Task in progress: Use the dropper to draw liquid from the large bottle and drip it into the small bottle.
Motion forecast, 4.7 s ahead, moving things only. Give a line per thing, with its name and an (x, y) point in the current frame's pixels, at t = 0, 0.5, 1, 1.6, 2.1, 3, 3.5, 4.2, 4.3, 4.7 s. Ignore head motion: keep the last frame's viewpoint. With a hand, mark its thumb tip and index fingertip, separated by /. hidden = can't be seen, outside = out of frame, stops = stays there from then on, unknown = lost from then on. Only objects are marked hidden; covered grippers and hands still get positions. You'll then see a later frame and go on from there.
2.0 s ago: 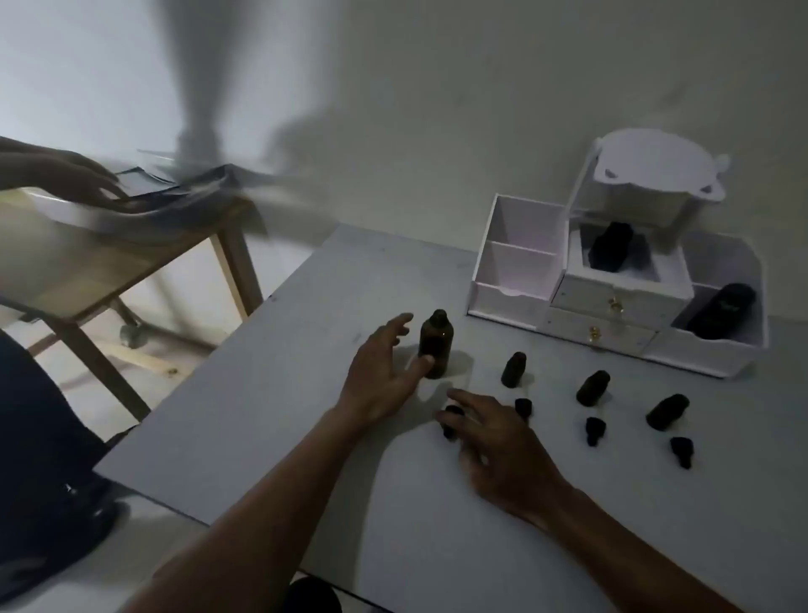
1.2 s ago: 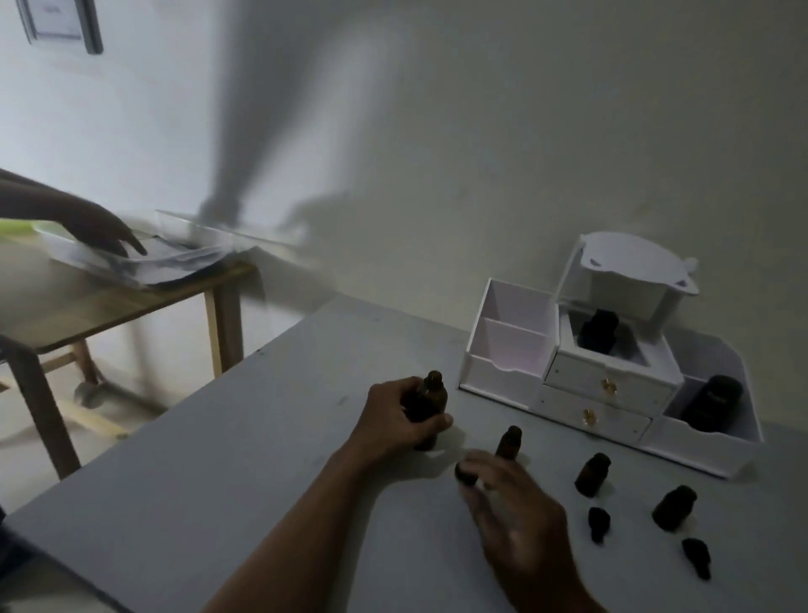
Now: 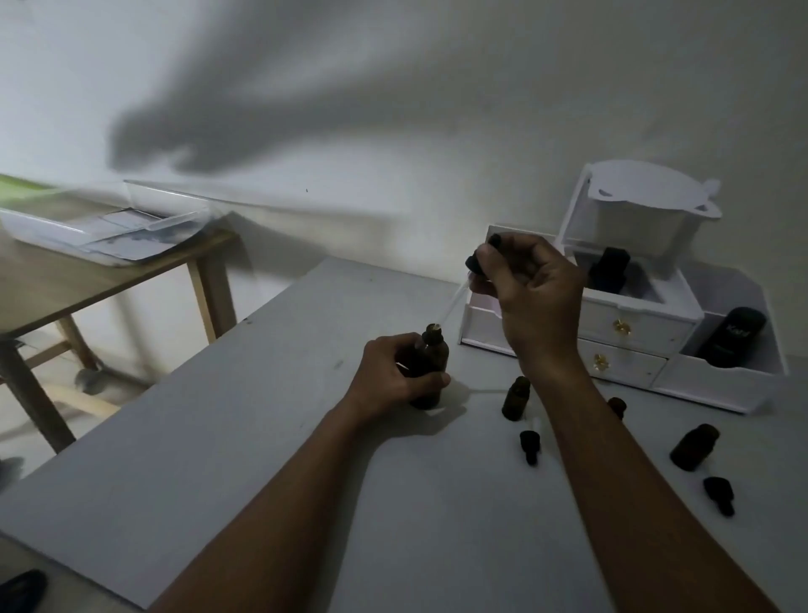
large glass dropper with black cap: (478, 263) (434, 330) (435, 331) (433, 313) (514, 230) (573, 305) (561, 316) (554, 321) (553, 321) (587, 284)
left hand: (445, 372)/(437, 360) (442, 371)/(433, 365) (442, 371)/(434, 365) (442, 372)/(433, 372) (441, 346)/(424, 307) (524, 407)/(513, 369) (522, 404)/(522, 376) (523, 407)/(524, 379) (522, 407)/(523, 379) (508, 386)/(499, 353)
right hand: (486, 251)/(490, 242) (434, 315)/(431, 307) (434, 313)/(432, 313) (429, 296)/(427, 299) (520, 209)/(516, 205) (575, 287)/(572, 282) (561, 297)/(559, 294) (553, 302)/(549, 301) (554, 302)/(549, 302) (591, 260)/(590, 255)

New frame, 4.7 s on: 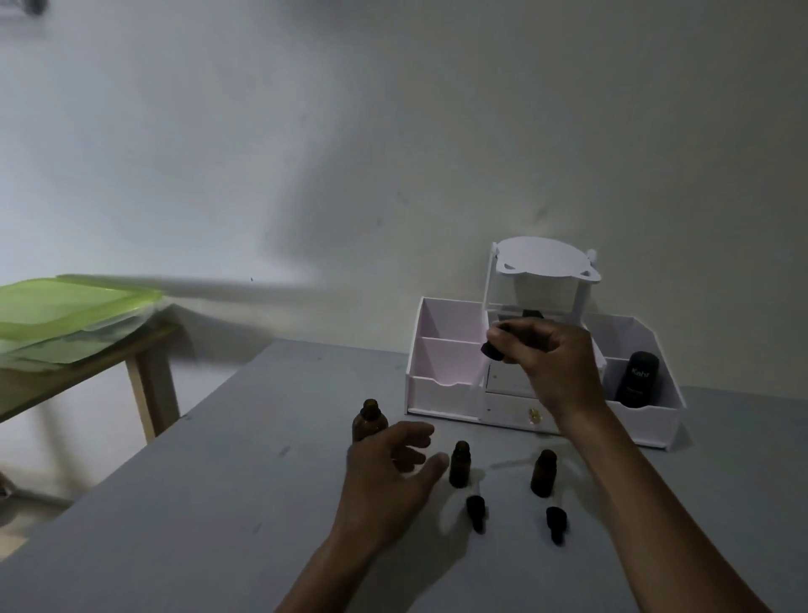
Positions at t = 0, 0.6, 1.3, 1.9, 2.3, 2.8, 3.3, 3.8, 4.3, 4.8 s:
large glass dropper with black cap: (494, 350) (417, 331) (371, 398) (370, 408) (369, 396) (423, 294) (502, 348) (488, 370) (477, 389) (473, 388)
left hand: (443, 453)/(432, 421) (360, 443)/(369, 414) (366, 453)/(374, 421) (367, 450)/(370, 418) (367, 450)/(372, 418) (349, 398)/(351, 397) (467, 451)/(448, 411) (469, 469)/(459, 435) (467, 473)/(466, 449) (468, 470)/(466, 444)
right hand: (493, 330)/(490, 326) (420, 315)/(419, 309) (366, 382)/(365, 374) (365, 386)/(363, 386) (364, 379)/(364, 378) (423, 276)/(423, 271) (500, 329)/(498, 327) (485, 354)/(481, 355) (470, 371)/(469, 374) (467, 372)/(465, 372)

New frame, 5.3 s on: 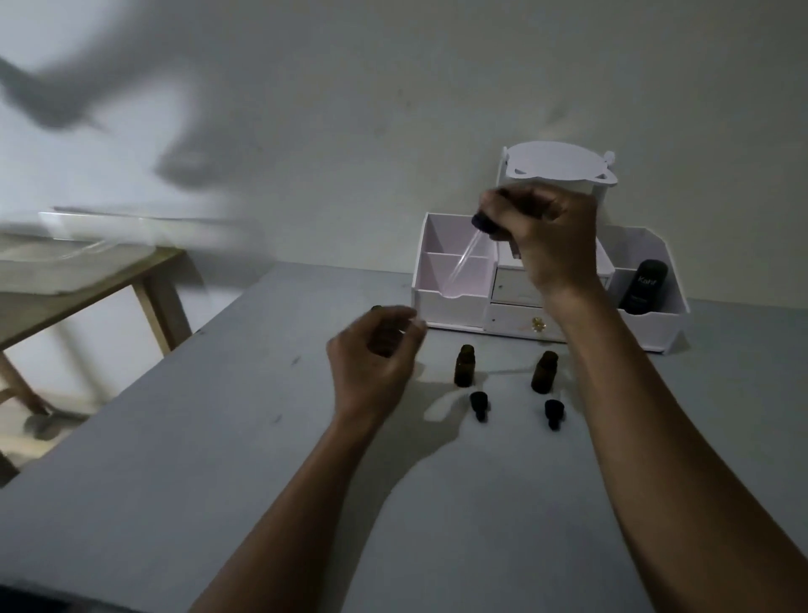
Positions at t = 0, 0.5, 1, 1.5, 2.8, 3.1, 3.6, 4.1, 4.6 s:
large glass dropper with black cap: (486, 222) (420, 237) (379, 298) (380, 311) (504, 244) (497, 267) (484, 291) (481, 293) (495, 232)
left hand: (420, 320)/(415, 311) (378, 350)/(377, 323) (378, 360)/(381, 331) (379, 359)/(381, 331) (471, 364)/(452, 327) (474, 371)/(461, 336) (467, 376)/(466, 349) (468, 374)/(467, 347) (448, 334)/(443, 313)
right hand: (486, 195)/(484, 197) (419, 216)/(418, 215) (372, 286)/(372, 281) (372, 293)/(373, 294) (501, 222)/(500, 221) (492, 248)/(492, 245) (478, 274)/(478, 276) (475, 275)/(476, 281) (496, 208)/(498, 207)

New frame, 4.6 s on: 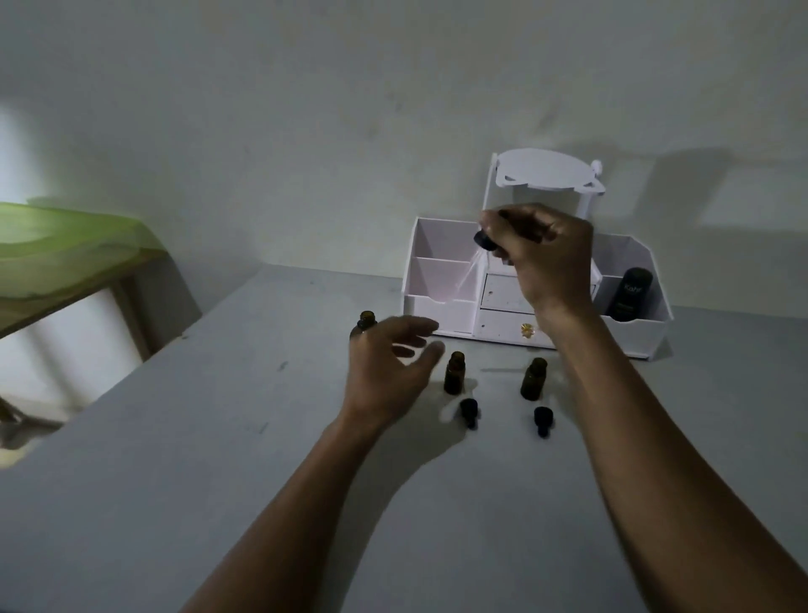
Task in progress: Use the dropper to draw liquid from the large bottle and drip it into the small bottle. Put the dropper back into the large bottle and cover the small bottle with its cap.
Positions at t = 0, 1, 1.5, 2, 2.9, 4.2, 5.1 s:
large glass dropper with black cap: (486, 239) (369, 295) (366, 315) stops
small black dropper cap: (470, 409) (470, 409) (470, 409) (475, 416) (456, 351) stops
left hand: (438, 341)/(433, 320) (357, 365)/(363, 331) (344, 318)/(340, 307) (446, 373)/(448, 343) (460, 380)/(461, 357) stops
right hand: (487, 215)/(489, 213) (362, 282)/(363, 275) (400, 305)/(397, 286) (479, 425)/(450, 414) (451, 347)/(451, 330) (451, 346)/(460, 321) (454, 350)/(459, 331)

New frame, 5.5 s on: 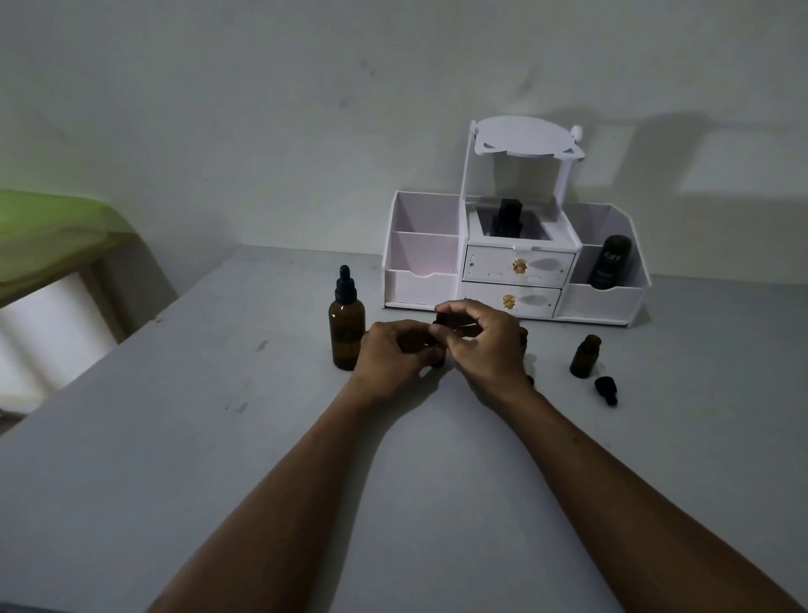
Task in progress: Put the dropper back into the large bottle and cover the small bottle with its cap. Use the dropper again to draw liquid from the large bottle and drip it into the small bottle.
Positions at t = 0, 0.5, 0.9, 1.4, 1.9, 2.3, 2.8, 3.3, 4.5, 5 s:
large glass dropper with black cap: (345, 288) (345, 288) (345, 288) (346, 288) (345, 293) (345, 291) (371, 184) (559, 225) (553, 278) (566, 258)
left hand: (443, 354)/(446, 334) (447, 356)/(446, 334) (383, 337)/(379, 323) (349, 337)/(346, 297) (355, 340)/(348, 308) (355, 340)/(349, 307) (343, 307)/(319, 276) (499, 334)/(493, 313) (517, 352)/(518, 330) (522, 350)/(508, 321)
right hand: (436, 324)/(440, 306) (432, 325)/(441, 305) (434, 291)/(444, 272) (333, 270)/(342, 257) (336, 271)/(340, 275) (333, 269)/(339, 265) (363, 155)/(368, 160) (557, 197)/(556, 198) (551, 252)/(550, 255) (567, 233)/(569, 231)

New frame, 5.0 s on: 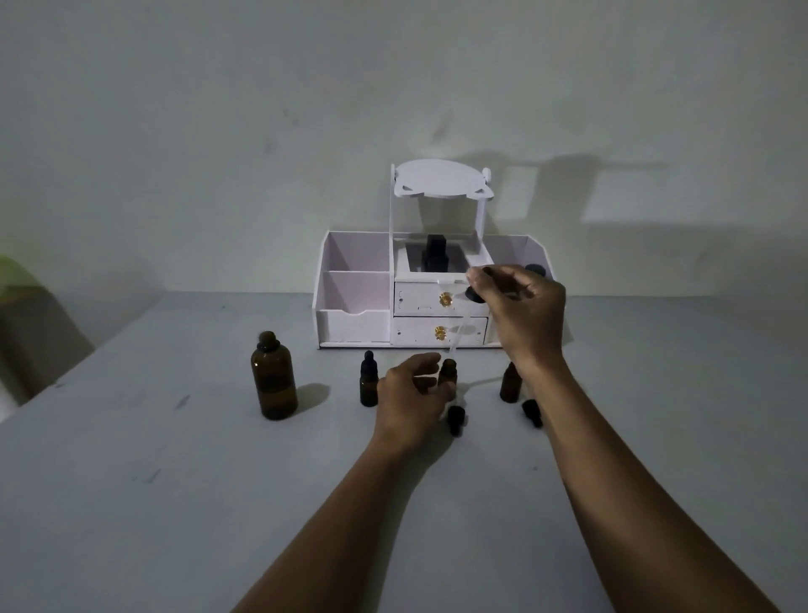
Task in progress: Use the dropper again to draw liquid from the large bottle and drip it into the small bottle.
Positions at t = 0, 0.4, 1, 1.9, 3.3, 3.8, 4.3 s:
large glass dropper with black cap: (477, 292) (428, 236) (299, 259) (265, 340) (268, 265) (415, 235) (486, 293)
left hand: (451, 382)/(437, 353) (330, 324)/(321, 302) (254, 381)/(256, 348) (273, 384)/(264, 348) (273, 389)/(263, 349) (299, 347)/(294, 332) (455, 380)/(436, 351)
right hand: (474, 269)/(476, 267) (429, 213)/(433, 215) (295, 241)/(298, 234) (254, 322)/(255, 317) (259, 245)/(259, 244) (416, 212)/(412, 210) (483, 271)/(484, 269)

